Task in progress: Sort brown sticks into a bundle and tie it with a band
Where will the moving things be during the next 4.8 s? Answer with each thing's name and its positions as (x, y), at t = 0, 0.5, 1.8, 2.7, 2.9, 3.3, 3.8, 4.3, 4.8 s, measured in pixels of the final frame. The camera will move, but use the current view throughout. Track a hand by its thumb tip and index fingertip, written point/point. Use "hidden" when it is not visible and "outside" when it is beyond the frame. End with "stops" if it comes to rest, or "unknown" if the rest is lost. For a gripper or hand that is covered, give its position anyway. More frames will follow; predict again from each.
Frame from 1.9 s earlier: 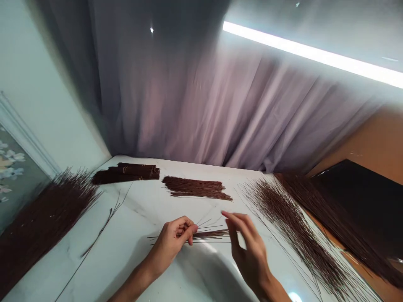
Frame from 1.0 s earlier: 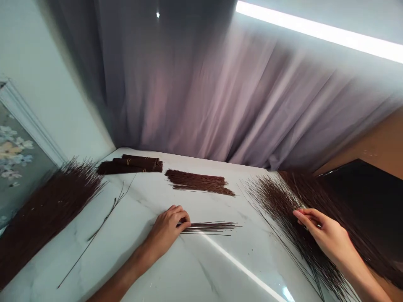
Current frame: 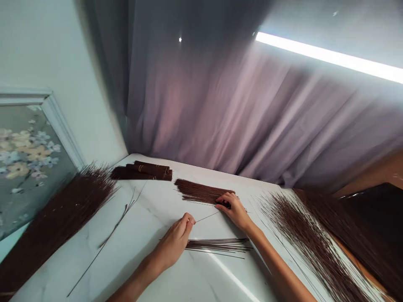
brown stick: (207, 217) (194, 200) (205, 215) (213, 243) (214, 240) (221, 260) (220, 247) (227, 264) (220, 246)
thin brown stick: hidden hidden (204, 217) (207, 227) (206, 222) (212, 236) (204, 226) (213, 234) (211, 246)
left hand: (192, 220)/(194, 229) (186, 206)/(188, 212) (205, 219)/(204, 225) (217, 242)/(213, 256) (216, 237)/(210, 252) (223, 256)/(217, 270) (219, 243)/(218, 262) (223, 252)/(220, 274) (220, 243)/(217, 254)
right hand: (216, 202)/(217, 202) (220, 201)/(218, 204) (218, 232)/(214, 233) (220, 233)/(221, 241) (225, 240)/(221, 245) (228, 241)/(226, 249) (227, 251)/(226, 261) (235, 243)/(231, 251) (227, 262)/(226, 273)

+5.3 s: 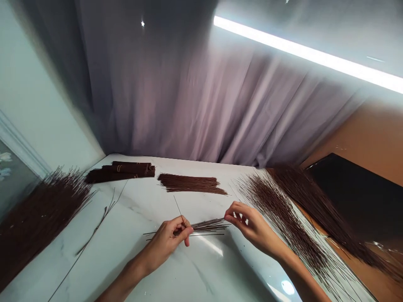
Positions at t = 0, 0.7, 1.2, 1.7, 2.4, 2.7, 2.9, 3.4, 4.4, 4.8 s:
brown stick: (196, 225) (194, 225) (201, 217) (271, 194) hidden hidden hidden hidden hidden hidden
thin brown stick: (181, 214) (191, 221) (215, 220) (271, 196) hidden hidden hidden hidden hidden hidden
brown stick: hidden hidden hidden hidden (197, 213) (192, 222) (192, 220) (200, 207) (196, 215) (193, 213)
thin brown stick: hidden hidden hidden hidden hidden hidden hidden (201, 207) (183, 209) (182, 209)
left hand: (193, 225)/(190, 236) (195, 226)/(190, 234) (197, 226)/(194, 236) (186, 227)/(185, 230) (177, 218)/(180, 225) (177, 221)/(181, 228) (178, 219)/(181, 224) (187, 220)/(191, 223) (195, 216)/(193, 225) (194, 215)/(190, 226)
right hand: (226, 215)/(227, 223) (199, 216)/(195, 215) (212, 232)/(208, 234) (273, 196)/(272, 199) (207, 189)/(205, 191) (208, 187)/(205, 191) (213, 183)/(210, 185) (212, 222)/(208, 212) (205, 236)/(196, 220) (203, 232)/(196, 228)

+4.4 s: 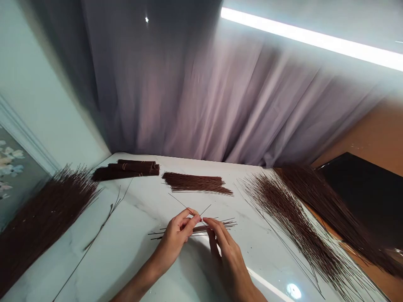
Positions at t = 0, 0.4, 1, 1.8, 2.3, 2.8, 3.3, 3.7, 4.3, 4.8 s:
brown stick: (201, 214) (199, 212) (201, 217) (205, 219) (201, 218) (205, 227) (205, 224) (206, 223) stops
thin brown stick: (188, 208) (187, 208) (186, 209) (191, 211) (189, 212) (189, 216) (192, 214) (187, 216) (185, 215) (205, 223)
left hand: (200, 216)/(198, 224) (199, 214)/(195, 226) (201, 218)/(197, 231) (204, 223)/(201, 237) (201, 223)/(198, 236) (201, 223)/(203, 240) (203, 225)/(201, 243) (205, 227)/(202, 235) (202, 225)/(198, 234) (202, 225)/(198, 233)
right hand: (211, 236)/(201, 220) (208, 232)/(202, 228) (212, 228)/(209, 234) (219, 239)/(213, 242) (215, 234)/(208, 239) (217, 234)/(215, 243) (221, 239)/(211, 243) (224, 237)/(222, 242) (239, 210)/(231, 206) (212, 216)/(211, 216)

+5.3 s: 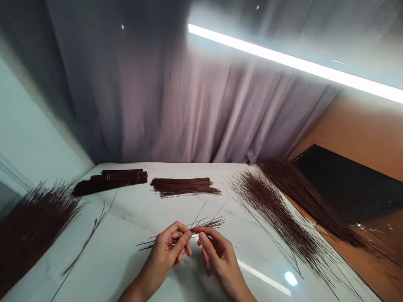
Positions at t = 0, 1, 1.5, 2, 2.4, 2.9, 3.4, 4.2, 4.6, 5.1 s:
brown stick: hidden hidden (187, 210) (179, 208) (181, 211) (178, 209) (180, 211) (191, 227) (192, 226) (196, 239)
thin brown stick: hidden hidden hidden (193, 195) (181, 214) (172, 213) (170, 213) (180, 218) (176, 221) (183, 223)
left hand: (192, 232)/(191, 242) (180, 230)/(182, 240) (173, 220)/(175, 228) (175, 217)/(179, 221) (178, 217)/(178, 226) (176, 212)/(177, 223) (178, 217)/(179, 228) (191, 231)/(187, 246) (184, 224)/(189, 241) (195, 241)/(193, 254)
right hand: (202, 234)/(196, 238) (235, 195)/(234, 190) (200, 189)/(199, 193) (208, 199)/(204, 202) (199, 225)/(195, 228) (196, 230)/(191, 229) (196, 226)/(194, 233) (204, 227)/(198, 234) (208, 229)/(207, 237) (207, 225)/(207, 232)

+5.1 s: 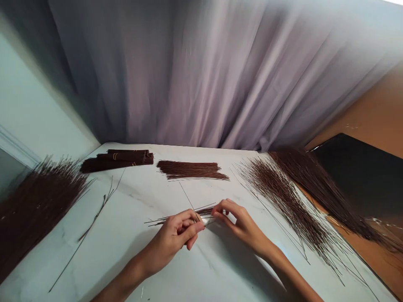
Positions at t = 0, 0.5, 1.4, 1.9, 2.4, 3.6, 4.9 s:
brown stick: (205, 220) (200, 205) (204, 204) (202, 199) (201, 194) (206, 198) hidden
thin brown stick: (191, 204) (183, 198) (180, 201) (172, 195) (217, 204) (219, 201) hidden
left hand: (204, 222)/(202, 233) (194, 206)/(193, 216) (201, 207)/(195, 217) (198, 212)/(190, 221) (194, 208)/(190, 217) (201, 213)/(197, 222) (168, 210)/(179, 207)
right hand: (216, 207)/(215, 214) (220, 223)/(217, 225) (225, 194)/(222, 196) (187, 212)/(177, 205) (238, 187)/(236, 175) (215, 204)/(205, 205) (207, 174)/(205, 177)

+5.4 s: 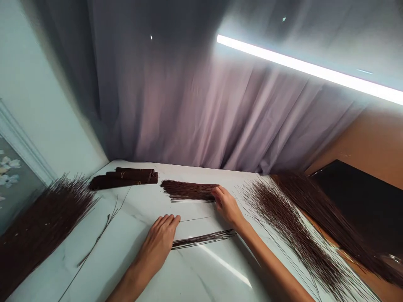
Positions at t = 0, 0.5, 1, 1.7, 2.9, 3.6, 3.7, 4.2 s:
brown stick: (196, 219) (195, 214) (194, 216) (192, 218) (204, 246) (212, 253) (204, 240) (205, 242)
thin brown stick: hidden (198, 214) (190, 216) (185, 218) (194, 227) (197, 232) (193, 225) (189, 226)
left hand: (171, 226)/(181, 230) (187, 224)/(191, 232) (191, 224)/(193, 231) (191, 221)/(192, 231) (204, 246)/(201, 262) (207, 251)/(205, 268) (202, 240)/(200, 257) (203, 239)/(198, 250)
right hand: (217, 193)/(212, 194) (214, 233)/(210, 235) (212, 235)/(206, 235) (208, 239)/(203, 241) (211, 246)/(208, 256) (215, 229)/(212, 237) (213, 242)/(207, 248) (219, 248)/(218, 259)

